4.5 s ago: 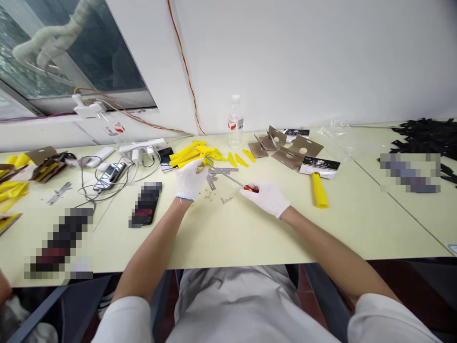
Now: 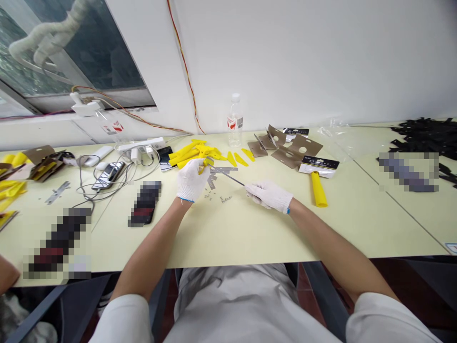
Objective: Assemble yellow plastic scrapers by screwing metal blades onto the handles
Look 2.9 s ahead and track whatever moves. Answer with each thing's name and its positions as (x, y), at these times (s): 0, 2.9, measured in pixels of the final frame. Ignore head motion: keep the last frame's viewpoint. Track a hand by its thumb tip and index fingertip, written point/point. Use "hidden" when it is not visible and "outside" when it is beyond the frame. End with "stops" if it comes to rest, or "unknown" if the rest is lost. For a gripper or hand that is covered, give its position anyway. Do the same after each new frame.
red-handled screwdriver: (244, 185) (256, 176)
right hand: (244, 187)/(252, 199) (210, 180)/(212, 178)

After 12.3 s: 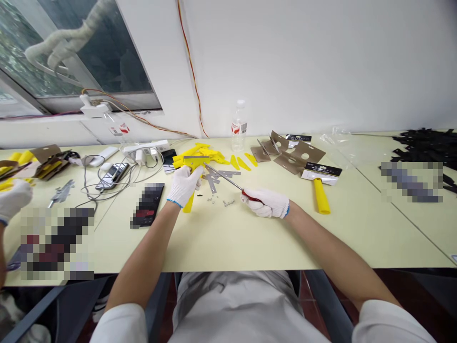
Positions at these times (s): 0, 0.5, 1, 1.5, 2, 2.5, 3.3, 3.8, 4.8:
right hand: (242, 189)/(243, 200) (242, 189)/(243, 201) (242, 190)/(242, 201) (242, 190)/(243, 201) (242, 190)/(246, 193) (242, 192)/(251, 198) (244, 187)/(247, 200) (246, 186)/(250, 191) (246, 187)/(248, 191)

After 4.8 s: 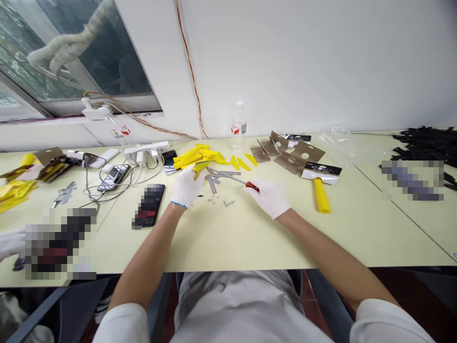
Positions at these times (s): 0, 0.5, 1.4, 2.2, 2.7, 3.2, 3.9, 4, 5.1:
right hand: (246, 188)/(249, 191) (240, 195)/(249, 200) (241, 193)/(246, 202) (242, 189)/(248, 200) (246, 192)/(254, 194) (243, 189)/(251, 197) stops

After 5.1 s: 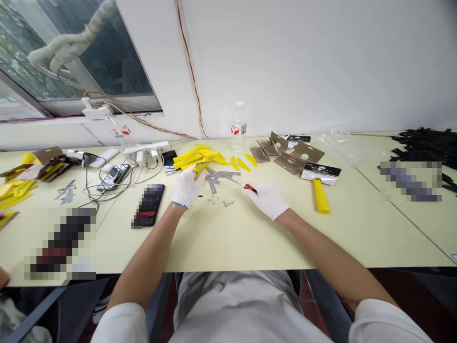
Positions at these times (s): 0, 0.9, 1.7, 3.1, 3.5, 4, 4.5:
right hand: (244, 189)/(249, 195) (245, 188)/(248, 192) (245, 188)/(247, 190) (243, 189)/(250, 202) (244, 189)/(249, 193) (242, 189)/(247, 201) (241, 190)/(243, 183)

